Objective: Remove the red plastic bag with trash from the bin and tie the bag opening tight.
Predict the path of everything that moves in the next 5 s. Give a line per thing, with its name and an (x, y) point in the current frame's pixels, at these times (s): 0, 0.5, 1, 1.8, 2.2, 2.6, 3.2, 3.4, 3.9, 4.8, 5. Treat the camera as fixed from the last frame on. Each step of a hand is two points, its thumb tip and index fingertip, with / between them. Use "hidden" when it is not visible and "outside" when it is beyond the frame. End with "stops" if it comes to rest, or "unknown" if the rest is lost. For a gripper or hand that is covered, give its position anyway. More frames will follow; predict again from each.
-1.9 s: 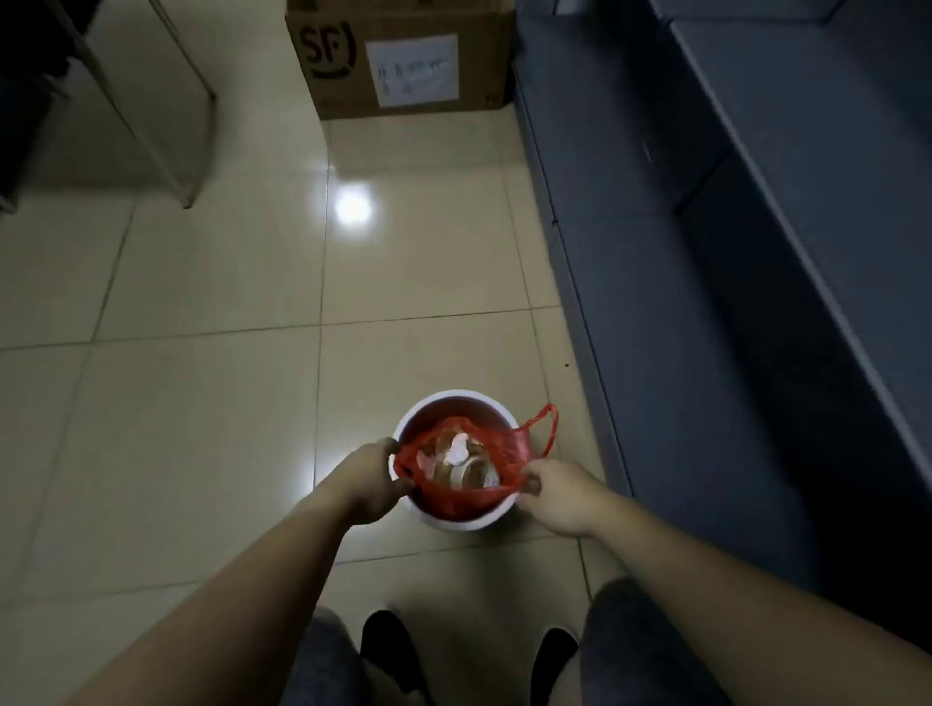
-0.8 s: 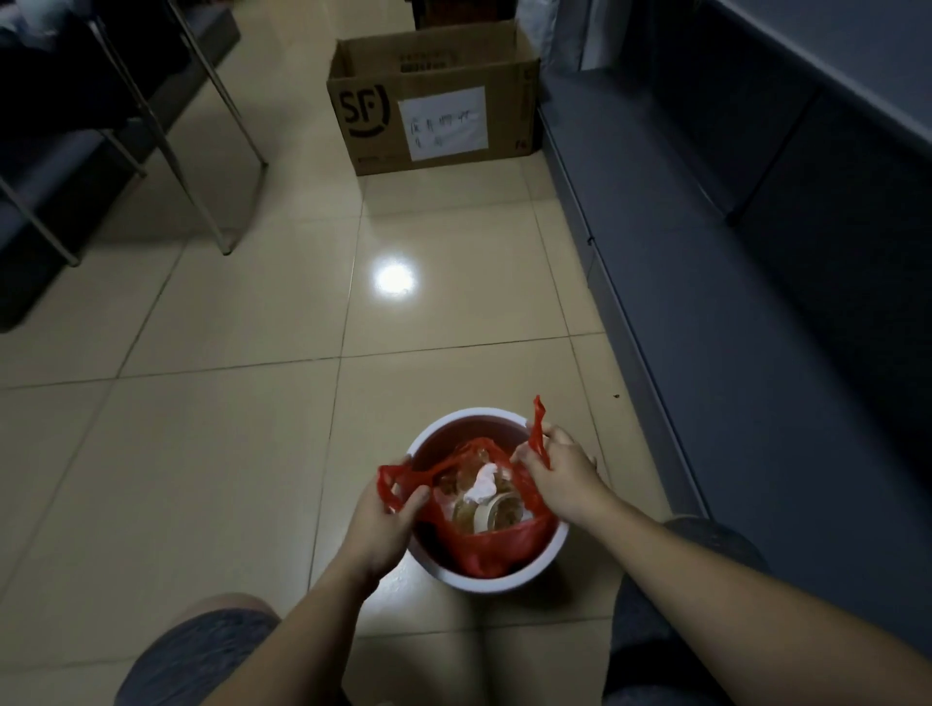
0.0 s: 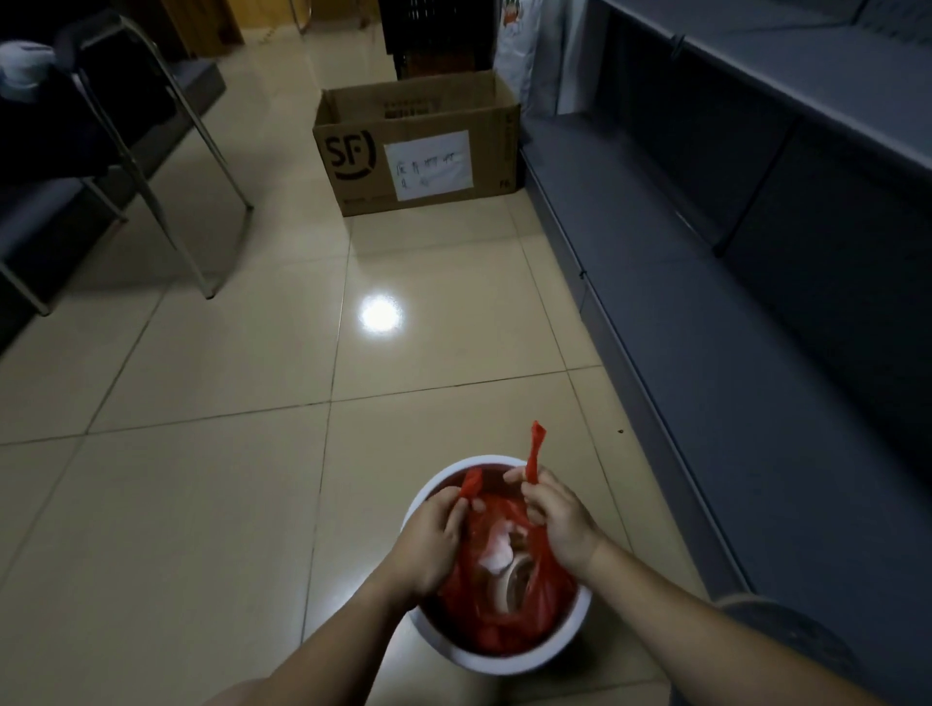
red plastic bag filled with trash: (502, 571) (495, 579) (491, 578) (494, 579) (497, 574) (505, 572) (503, 574) (503, 579) (495, 582) (481, 526) (457, 383)
left hand: (464, 499)/(485, 510) (497, 522)/(495, 505) (475, 516)/(461, 548) (479, 519)/(493, 543) (438, 521)/(439, 536) (415, 539)/(415, 559) (477, 515)/(484, 507) (498, 521)/(498, 511) (480, 537)/(481, 535) (453, 621)/(412, 465) (435, 569)/(361, 351)
right hand: (524, 486)/(509, 489) (497, 535)/(472, 530) (491, 529)/(478, 516) (492, 547)/(487, 530) (545, 538)/(549, 543) (583, 544)/(596, 558) (504, 504)/(499, 512) (492, 502)/(490, 510) (481, 545)/(481, 551) (475, 473)/(488, 488) (447, 281)/(463, 310)

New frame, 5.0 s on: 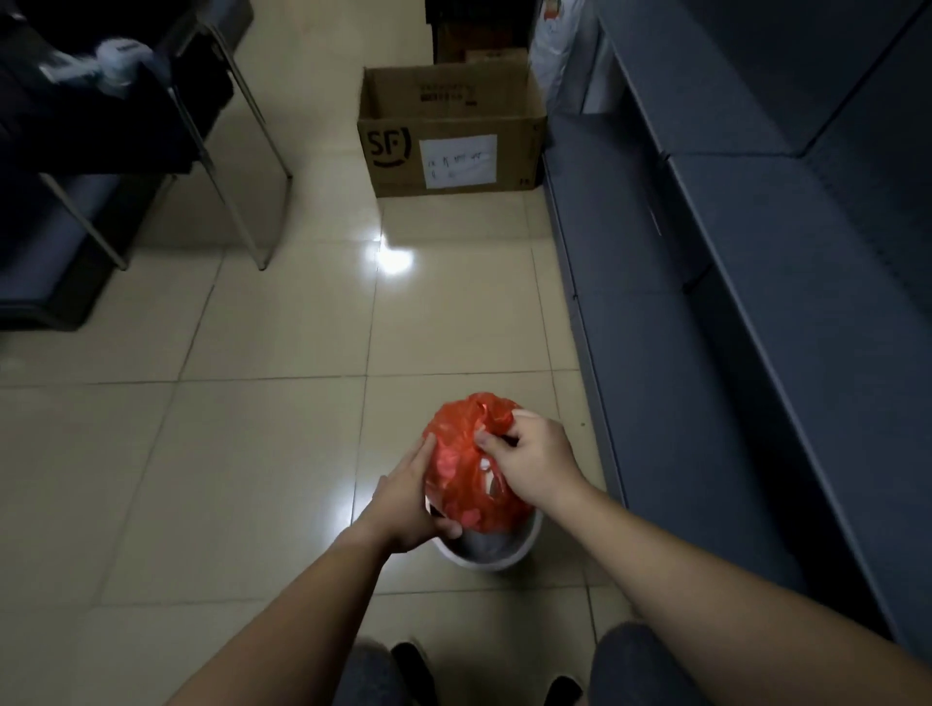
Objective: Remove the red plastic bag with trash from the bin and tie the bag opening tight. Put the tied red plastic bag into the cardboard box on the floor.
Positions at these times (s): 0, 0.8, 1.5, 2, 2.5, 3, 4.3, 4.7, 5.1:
red plastic bag filled with trash: (478, 463) (276, 112) outside outside outside outside (449, 66) outside hidden
left hand: (463, 531)/(432, 427) (296, 267)/(241, 120) outside outside outside outside (450, 69)/(445, 71) outside outside
right hand: (479, 433)/(484, 439) outside outside outside outside outside (457, 63)/(461, 68) outside outside

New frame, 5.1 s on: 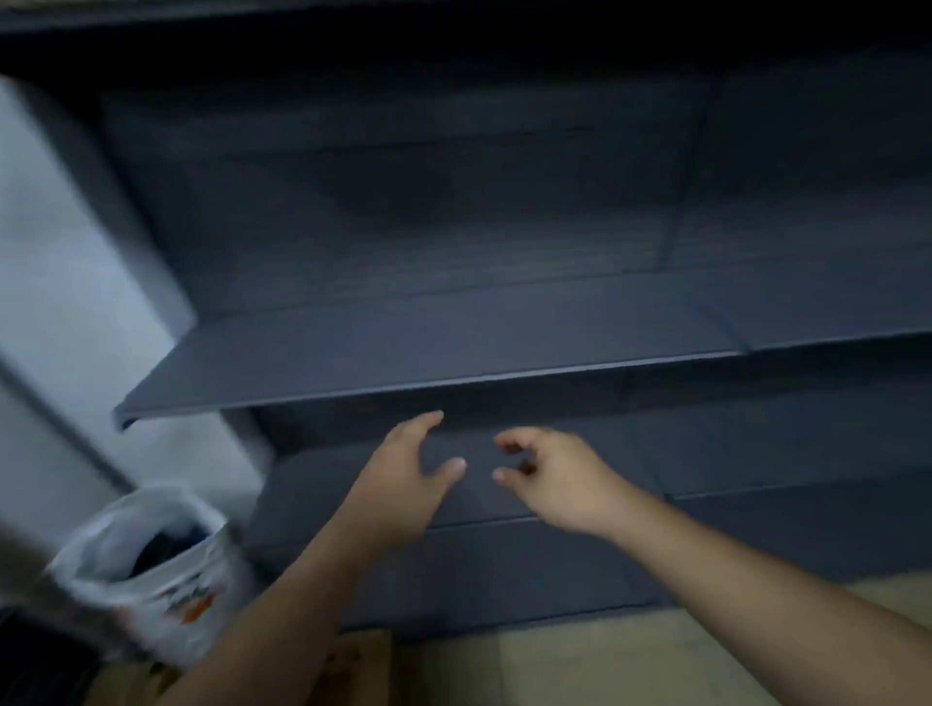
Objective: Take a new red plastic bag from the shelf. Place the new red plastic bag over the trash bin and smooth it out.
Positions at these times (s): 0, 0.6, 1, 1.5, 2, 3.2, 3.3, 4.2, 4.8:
left hand: (459, 462)/(439, 412) outside outside outside outside outside outside outside outside
right hand: (493, 477)/(493, 444) outside outside outside outside outside outside outside outside

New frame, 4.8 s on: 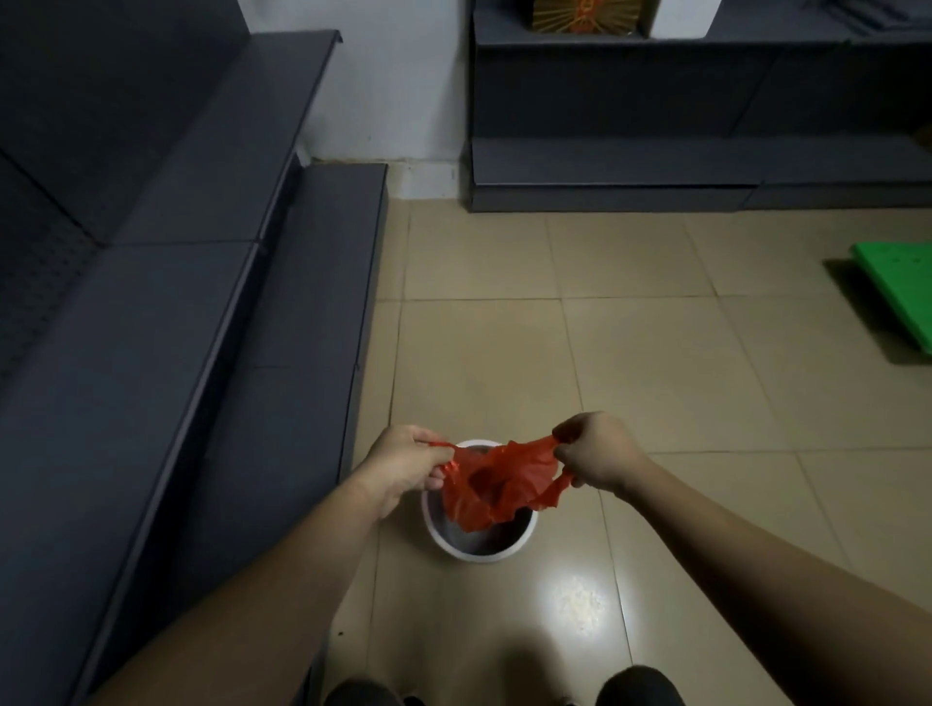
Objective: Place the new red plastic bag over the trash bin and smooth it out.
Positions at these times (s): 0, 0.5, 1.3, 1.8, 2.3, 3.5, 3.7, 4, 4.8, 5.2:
empty red plastic bag: (499, 482) (481, 518) (483, 531) (479, 524) (480, 519) (479, 539) (478, 538) (479, 532) (486, 536) (487, 536)
left hand: (447, 454)/(443, 443) (433, 469)/(434, 457) (464, 516)/(467, 501) (433, 507)/(433, 507) (418, 509)/(422, 508) (413, 587)/(415, 581) (415, 584)/(419, 580) (428, 552)/(431, 549) (420, 535)/(423, 525) (437, 518)/(439, 506)
right hand: (570, 453)/(558, 436) (538, 471)/(527, 462) (507, 532)/(500, 513) (534, 512)/(522, 475) (557, 500)/(551, 501) (541, 555)/(541, 564) (538, 550)/(538, 559) (538, 543)/(537, 549) (557, 512)/(558, 503) (542, 510)/(544, 506)

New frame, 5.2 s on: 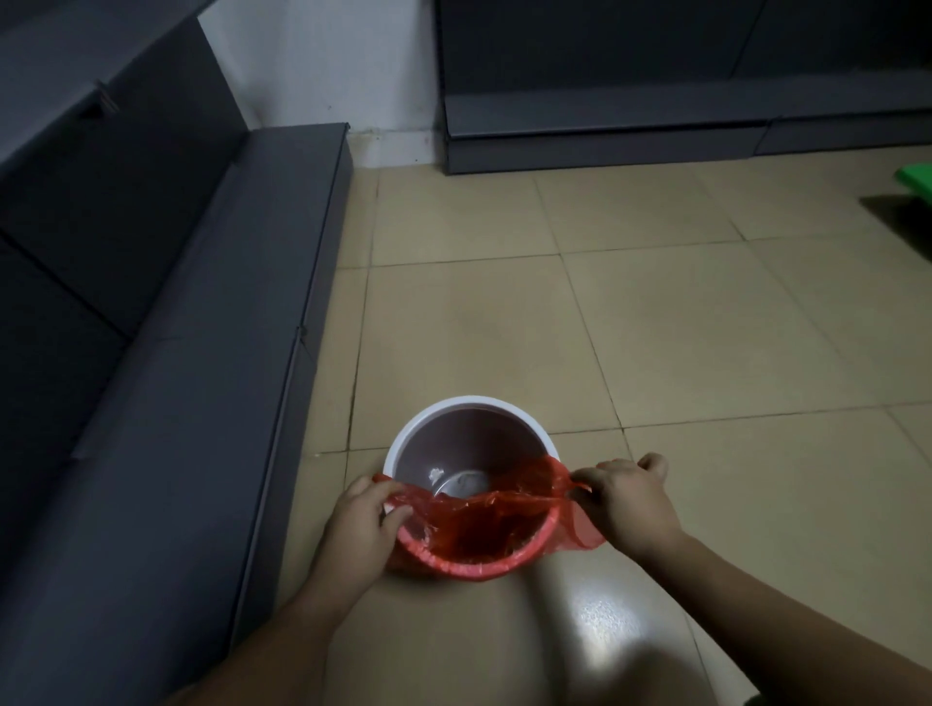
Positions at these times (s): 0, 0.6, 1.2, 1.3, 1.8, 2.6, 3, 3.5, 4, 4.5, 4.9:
empty red plastic bag: (484, 523) (479, 508) (478, 503) (477, 502) (476, 486) (470, 492) stops
left hand: (405, 510)/(407, 491) (395, 453)/(398, 444) (422, 445)/(418, 454) (417, 440)/(412, 449) (397, 410)/(398, 422) (393, 415)/(393, 416) (404, 424)/(405, 433) (387, 416)/(393, 430) (403, 426)/(407, 441) (391, 471)/(395, 476) (378, 485)/(389, 487)
right hand: (571, 486)/(573, 482) (555, 430)/(551, 428) (546, 442)/(546, 439) (544, 430)/(541, 431) (518, 390)/(518, 397) (523, 400)/(521, 406) (523, 405)/(527, 423) (530, 399)/(526, 410) (515, 401)/(521, 420) (547, 433)/(549, 449) (550, 445)/(553, 470)

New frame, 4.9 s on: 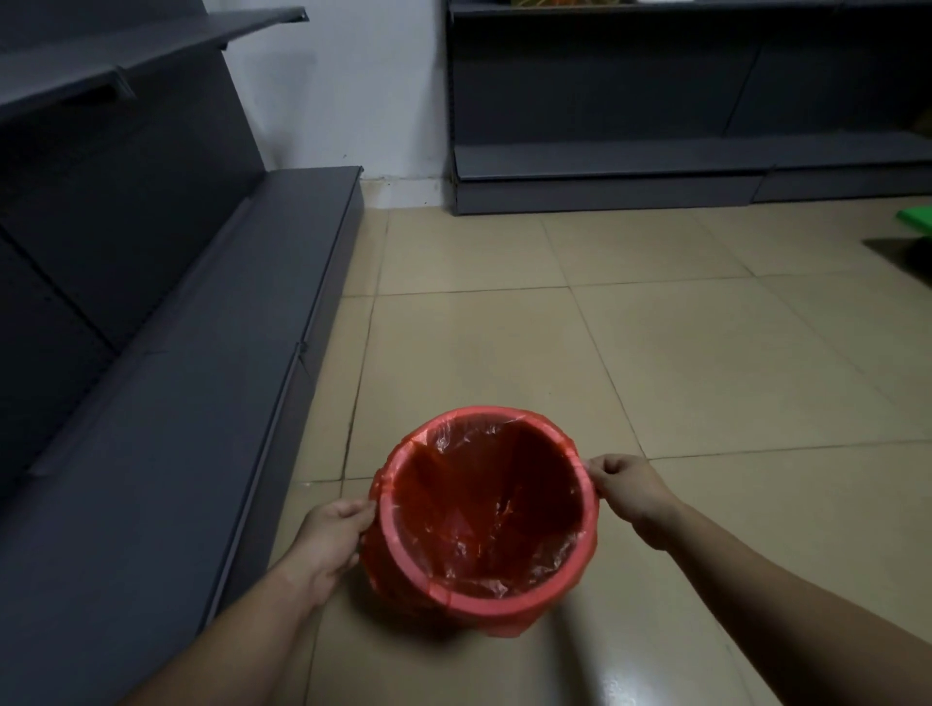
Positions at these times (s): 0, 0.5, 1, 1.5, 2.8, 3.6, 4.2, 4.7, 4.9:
left hand: (376, 505)/(389, 509) (357, 541)/(362, 539) (406, 581)/(405, 592) (403, 593)/(404, 603) (378, 509)/(392, 517) (385, 455)/(394, 457) (377, 453)/(379, 450) (425, 421)/(420, 428) (428, 421)/(423, 427)
right hand: (576, 460)/(581, 489) (607, 487)/(623, 526) (581, 550)/(583, 579) (584, 565)/(582, 585) (588, 490)/(576, 513) (569, 433)/(562, 442) (573, 430)/(564, 443) (532, 408)/(530, 423) (525, 411)/(532, 430)

